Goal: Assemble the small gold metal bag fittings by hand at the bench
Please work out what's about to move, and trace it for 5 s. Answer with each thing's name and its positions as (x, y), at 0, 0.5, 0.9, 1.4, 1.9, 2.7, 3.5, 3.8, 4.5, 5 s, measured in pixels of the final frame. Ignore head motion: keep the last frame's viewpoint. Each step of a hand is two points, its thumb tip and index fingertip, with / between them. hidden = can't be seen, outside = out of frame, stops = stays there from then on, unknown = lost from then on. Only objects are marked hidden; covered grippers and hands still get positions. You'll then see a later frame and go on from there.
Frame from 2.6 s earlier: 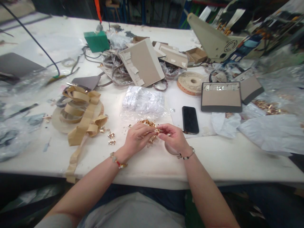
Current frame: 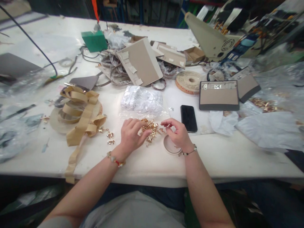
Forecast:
thin white tape roll: (172, 144) (172, 148) (198, 147) (200, 147) stops
small gold fitting: (110, 135) (110, 135) (110, 135) (110, 135) (110, 135) (110, 134) (149, 127) (149, 128) (149, 128) (147, 122)
short white tape strip: hidden hidden hidden hidden (135, 137) (152, 126) (158, 125) stops
left hand: (152, 129)/(148, 126) (160, 134)/(161, 133) (141, 144)/(142, 145) (132, 146)/(134, 147) (133, 140)/(135, 136) (108, 134)/(108, 122) (148, 129)/(150, 124) (149, 131)/(146, 126) (146, 130)/(146, 127) (142, 126)/(144, 117)
right hand: (167, 128)/(161, 124) (176, 140)/(170, 133) (208, 151)/(213, 141) (187, 137)/(188, 127) (138, 140)/(136, 144) (150, 127)/(148, 124) (149, 130)/(154, 123) (149, 130)/(154, 124) (149, 127)/(157, 124) (150, 126)/(160, 123)

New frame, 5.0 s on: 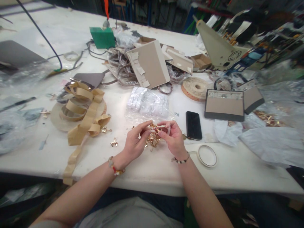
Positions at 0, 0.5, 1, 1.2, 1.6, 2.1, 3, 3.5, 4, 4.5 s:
small gold fitting: (154, 127) (151, 128) (151, 128) (151, 129) (157, 131) (156, 133) (147, 130) (149, 131) (154, 134) hidden
short white tape strip: (166, 129) (167, 131) (167, 132) (167, 132) (171, 131) (170, 132) (170, 128) (159, 131) hidden hidden
left hand: (149, 131)/(152, 122) (149, 132)/(151, 123) (150, 133)/(152, 122) (151, 133)/(148, 123) (154, 134)/(152, 133) (155, 134)/(155, 131) (147, 127)/(147, 132) (149, 128)/(144, 137) (154, 135)/(154, 136) (153, 136)/(159, 133)
right hand: (158, 132)/(167, 129) (157, 133)/(164, 133) (157, 135)/(163, 134) (157, 135)/(163, 133) (159, 134)/(167, 130) (157, 136)/(165, 131) (169, 129)/(165, 126) (161, 134)/(155, 123) (156, 136)/(152, 131) (157, 136)/(154, 138)

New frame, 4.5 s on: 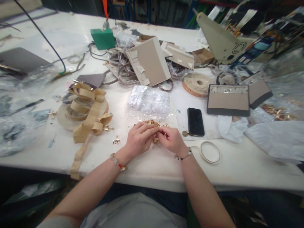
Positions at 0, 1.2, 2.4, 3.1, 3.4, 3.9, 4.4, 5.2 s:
small gold fitting: (116, 141) (138, 133) (156, 126) (158, 131) stops
short white tape strip: hidden (159, 129) (170, 126) (170, 127) stops
left hand: (153, 133)/(159, 130) (139, 137)/(138, 124) (150, 126)/(152, 125) (153, 130)/(152, 121) (153, 130)/(152, 122) (154, 129)/(156, 128) (153, 129)/(152, 132) (154, 129)/(155, 126)
right hand: (158, 133)/(155, 135) (155, 134)/(156, 127) (159, 129)/(167, 123) (159, 131)/(167, 124) stops

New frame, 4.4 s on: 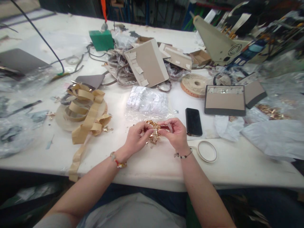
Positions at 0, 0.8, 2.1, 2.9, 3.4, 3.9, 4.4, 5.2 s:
left hand: (152, 130)/(151, 132) (152, 129)/(154, 126) (154, 130)/(156, 131) (155, 131)/(155, 130) (155, 131)/(154, 130) (155, 132)/(152, 135) (156, 133)/(157, 130) (153, 129)/(154, 130)
right hand: (158, 131)/(166, 124) (157, 133)/(164, 126) (160, 131)/(166, 125) (158, 133)/(165, 125) (156, 134)/(162, 126) (155, 135)/(159, 127) (158, 127)/(164, 124) (163, 123)/(163, 124)

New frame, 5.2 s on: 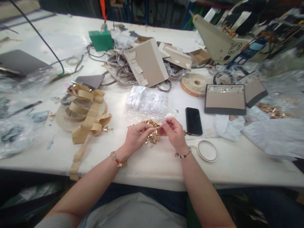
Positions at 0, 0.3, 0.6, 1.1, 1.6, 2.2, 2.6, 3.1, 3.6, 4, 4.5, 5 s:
small gold fitting: (105, 128) (105, 128) (105, 128) (105, 128) (105, 128) hidden hidden hidden hidden (156, 132) (158, 131) (158, 129)
loose tan tape strip: (89, 121) (89, 121) (89, 121) (89, 121) (89, 121) (89, 121) (90, 119) (100, 130) (103, 131) stops
short white tape strip: (164, 124) (160, 126) (158, 129) hidden hidden (160, 128) (161, 128) (160, 128) (168, 133) (170, 129) stops
left hand: (153, 129)/(154, 130) (148, 123)/(147, 131) (154, 129)/(150, 129) (152, 130)/(153, 131) (154, 131)/(156, 130) (124, 129)/(125, 122) (110, 128)/(116, 121) (134, 138)/(144, 134) (158, 136)/(165, 136) (152, 131)/(156, 130) (151, 129)/(156, 130) (153, 133)/(154, 121)
right hand: (162, 123)/(163, 123) (162, 124)/(160, 124) (158, 131)/(155, 117) (156, 132)/(155, 134) (157, 132)/(154, 134) (159, 126)/(160, 128) (157, 129)/(160, 129) (155, 130)/(159, 131) (160, 131)/(164, 129) (161, 131)/(168, 126) stops

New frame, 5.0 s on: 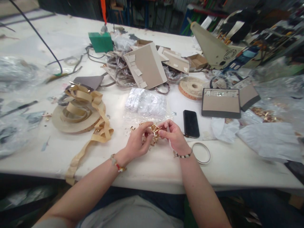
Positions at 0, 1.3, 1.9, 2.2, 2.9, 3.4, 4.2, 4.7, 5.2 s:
left hand: (151, 136)/(152, 123) (153, 134)/(152, 134) (153, 133)/(156, 130) (152, 132)/(153, 134) (152, 132)/(150, 126) (154, 134)/(155, 132) (155, 134)/(156, 133) (157, 135)/(158, 135) (155, 133)/(156, 129)

